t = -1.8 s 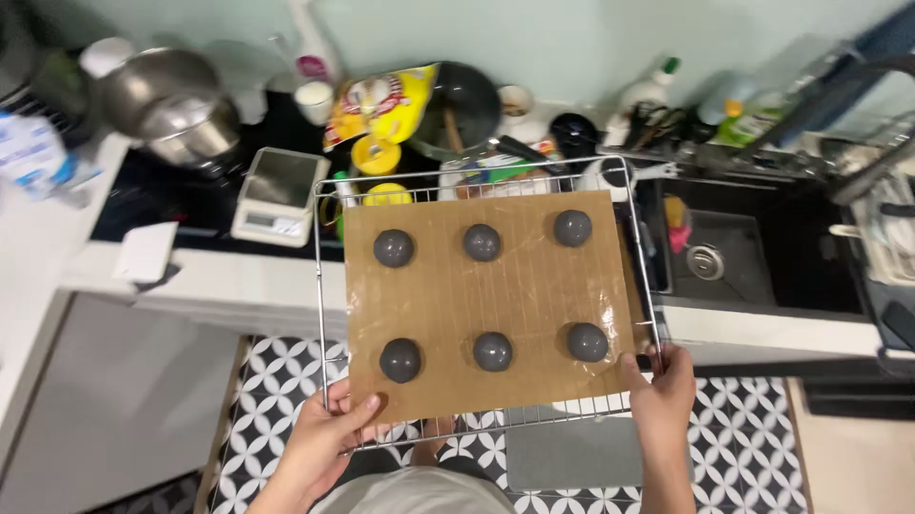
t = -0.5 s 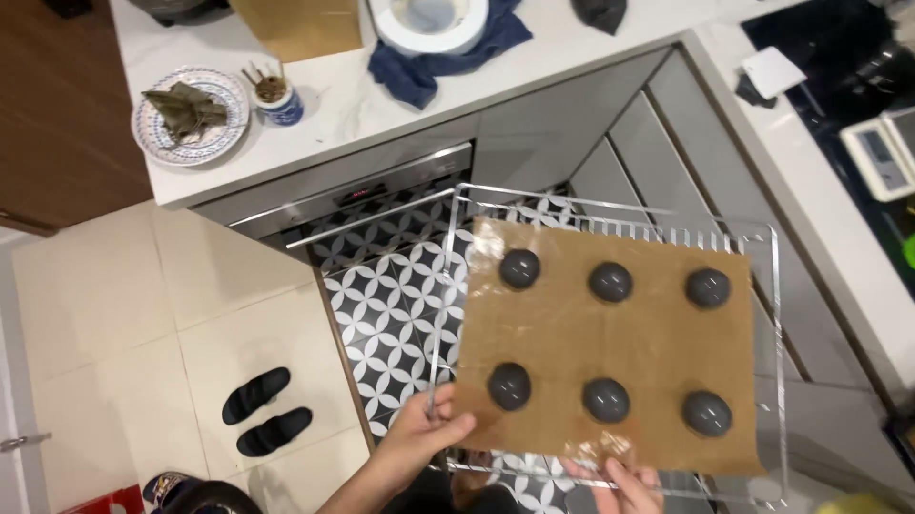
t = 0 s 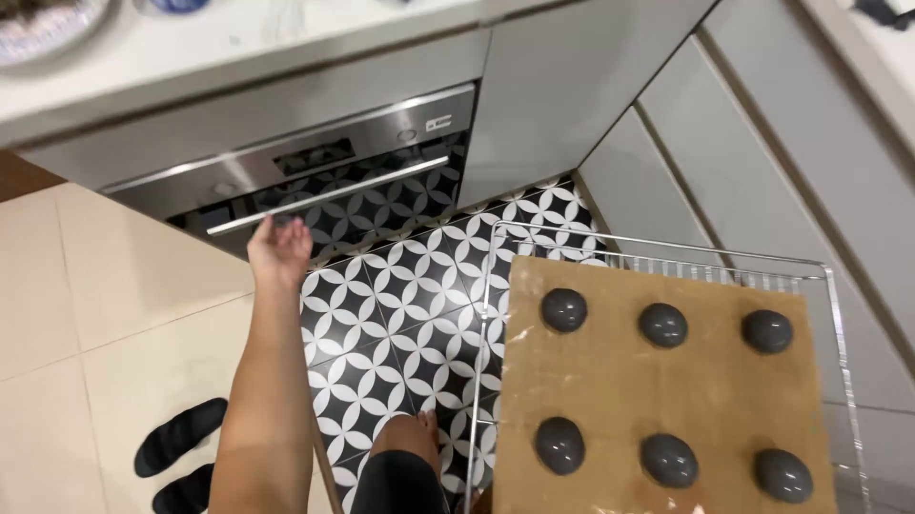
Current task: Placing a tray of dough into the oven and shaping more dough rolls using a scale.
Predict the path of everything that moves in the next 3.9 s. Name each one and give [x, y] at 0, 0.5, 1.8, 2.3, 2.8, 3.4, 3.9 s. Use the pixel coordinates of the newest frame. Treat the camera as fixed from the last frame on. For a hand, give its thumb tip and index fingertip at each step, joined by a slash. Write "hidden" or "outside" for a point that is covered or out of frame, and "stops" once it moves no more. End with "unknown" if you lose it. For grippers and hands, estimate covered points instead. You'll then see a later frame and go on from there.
wire rack with baking paper and six dough balls: hidden hidden [365, 256] [358, 236] [339, 213] [336, 183] [340, 162]
oven door: [336, 211] [367, 299] [382, 313] stops
left hand: [266, 215]/[278, 226] [341, 338]/[351, 338] [386, 374]/[397, 381] [395, 412]/[405, 420] unknown

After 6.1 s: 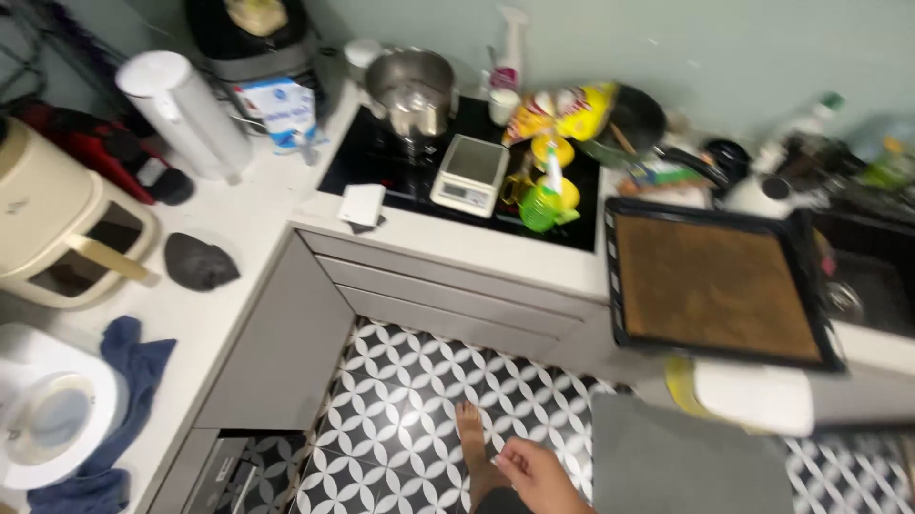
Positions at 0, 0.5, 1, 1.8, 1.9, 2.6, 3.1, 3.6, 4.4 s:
white plastic dough scraper: [362, 204] [362, 204] [342, 158] [335, 206] [324, 212] [352, 211] [363, 215] [364, 216] [348, 208]
portion of dark grey dough: [365, 226] [365, 226] [356, 211] [448, 147] [440, 138] [446, 132] stops
small scrap of dark grey dough: hidden hidden hidden [343, 170] [343, 170] [364, 187] [368, 194] [351, 185] [370, 189]
right hand: [496, 461]/[508, 468] [428, 270]/[433, 272] [338, 204]/[359, 176] [438, 144]/[441, 115] [432, 135]/[433, 99] [366, 201]/[365, 189] [369, 204]/[369, 194] [441, 133]/[438, 113] [366, 198]/[365, 187]

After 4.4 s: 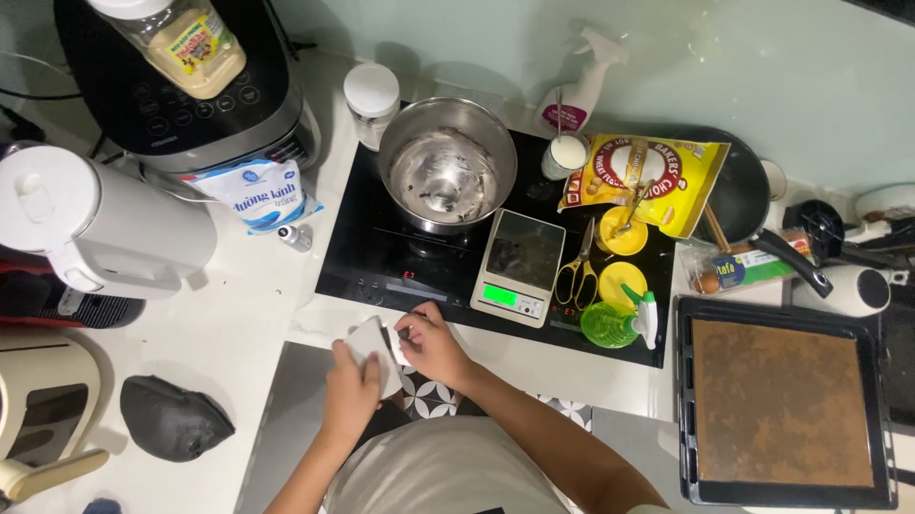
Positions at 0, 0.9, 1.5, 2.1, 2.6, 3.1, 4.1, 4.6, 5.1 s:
small scrap of dark grey dough: [403, 334] [393, 333] [386, 333] [384, 335] [392, 336] [378, 335] stops
left hand: [376, 354]/[358, 357] [389, 357]/[369, 346] [371, 363]/[350, 362] [368, 364]/[351, 362] [385, 366]/[372, 354] [388, 383]/[373, 370] [359, 350]/[337, 350] [373, 362]/[354, 358] [370, 362]/[353, 356]
right hand: [399, 346]/[397, 331] [495, 266]/[496, 251] [390, 345]/[384, 326] [388, 348]/[389, 327] [394, 340]/[394, 328] [504, 257]/[503, 239] [395, 337]/[390, 328] [392, 337]/[389, 326] [474, 278]/[476, 269]

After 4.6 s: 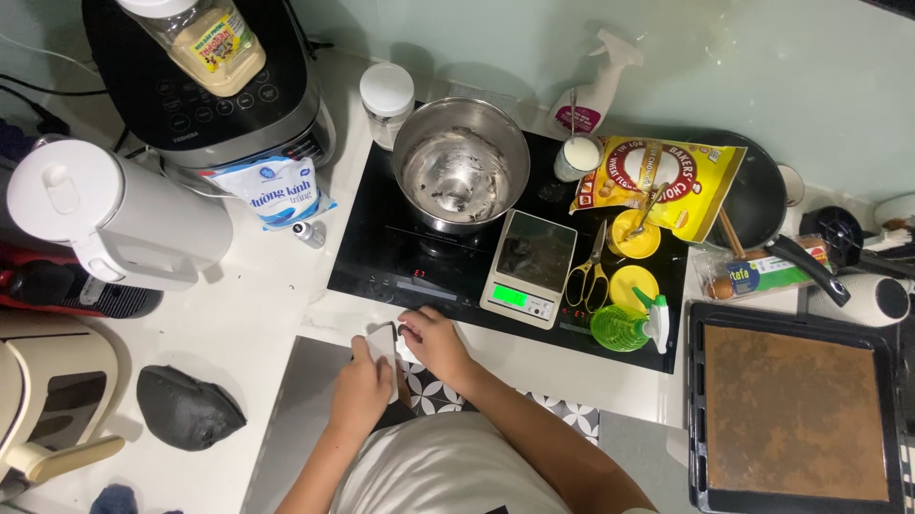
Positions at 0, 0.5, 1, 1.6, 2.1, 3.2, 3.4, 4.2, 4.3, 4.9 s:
white plastic dough scraper: [382, 353] [378, 345] [384, 340] [384, 345] [328, 314] [523, 251] [529, 246] [337, 334] [340, 341] [349, 329]
left hand: [384, 357]/[366, 353] [382, 356]/[365, 350] [386, 356]/[370, 346] [388, 346]/[367, 340] [327, 306]/[322, 313] [536, 266]/[525, 252] [539, 265]/[528, 249] [337, 328]/[324, 329] [339, 335]/[327, 341] [360, 334]/[325, 341]
right hand: [403, 332]/[401, 322] [486, 276]/[488, 267] [401, 342]/[407, 323] [413, 333]/[412, 329] [409, 331]/[411, 325] [541, 262]/[546, 258] [543, 263]/[549, 260] [386, 338]/[383, 320] [389, 336]/[384, 324] [423, 320]/[419, 298]

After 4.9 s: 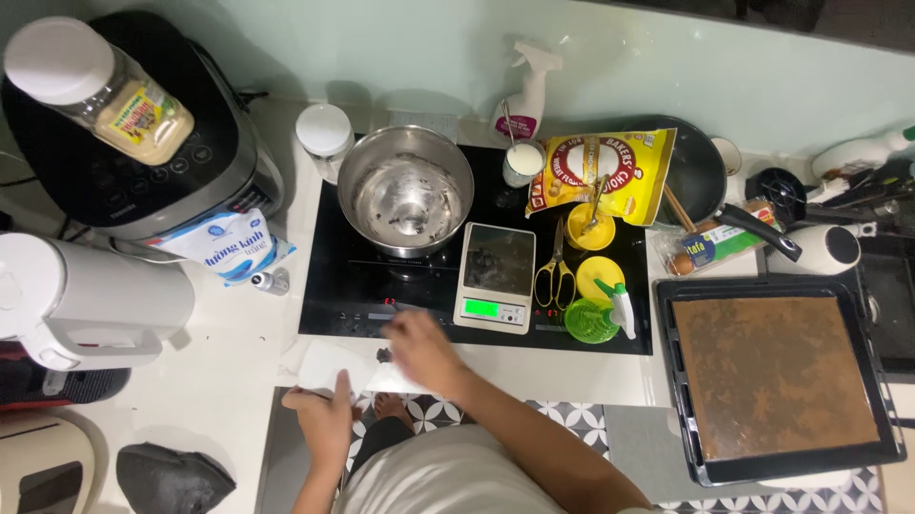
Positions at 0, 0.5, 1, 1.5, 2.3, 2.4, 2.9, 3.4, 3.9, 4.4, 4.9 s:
portion of dark grey dough: [483, 264] [500, 256] hidden hidden hidden hidden [780, 487] [752, 481] [725, 474] hidden hidden
left hand: [340, 374]/[307, 387] [370, 369]/[347, 354] [532, 398]/[523, 368] [633, 504]/[656, 485] [836, 488]/[851, 470] [862, 509]/[881, 488] [784, 491]/[806, 478] [768, 501]/[789, 491] [747, 497]/[760, 481] [787, 511]/[808, 504] outside/[830, 512]
right hand: [402, 349]/[394, 328] [499, 260]/[494, 243] [552, 334]/[451, 314] [716, 419]/[581, 367] outside/[800, 378] outside/[778, 379] outside/[739, 378] [860, 419]/[701, 386] [858, 420]/[694, 386] [876, 405]/[709, 369] [876, 420]/[694, 385]

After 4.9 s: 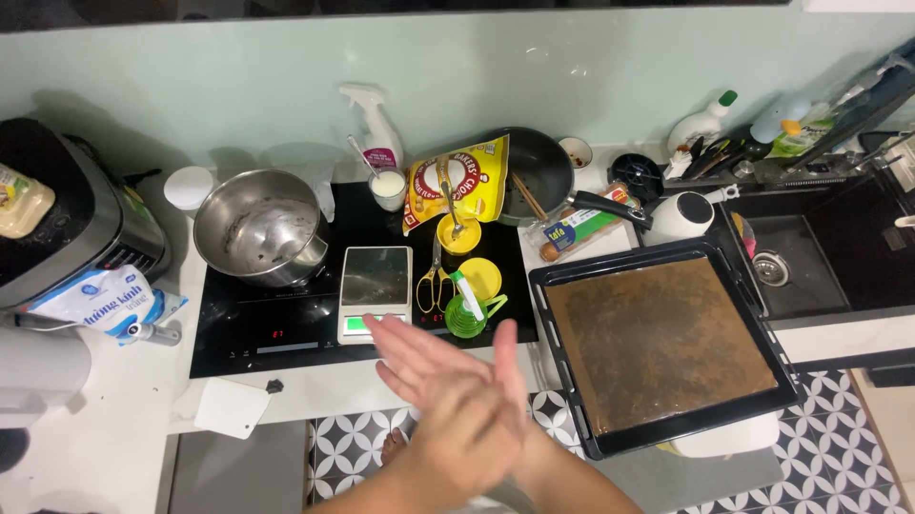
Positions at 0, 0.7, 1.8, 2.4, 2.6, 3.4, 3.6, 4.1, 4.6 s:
portion of dark grey dough: hidden [467, 416] [454, 388] [454, 383] [455, 395] [479, 414] [455, 381] [456, 400] [479, 419]
left hand: [512, 429]/[510, 411] [498, 435]/[501, 415] [493, 412]/[487, 388] [492, 411]/[486, 384] [495, 416]/[488, 394] [507, 418]/[498, 400] [492, 410]/[485, 388] [489, 404]/[482, 383] [505, 418]/[496, 406]

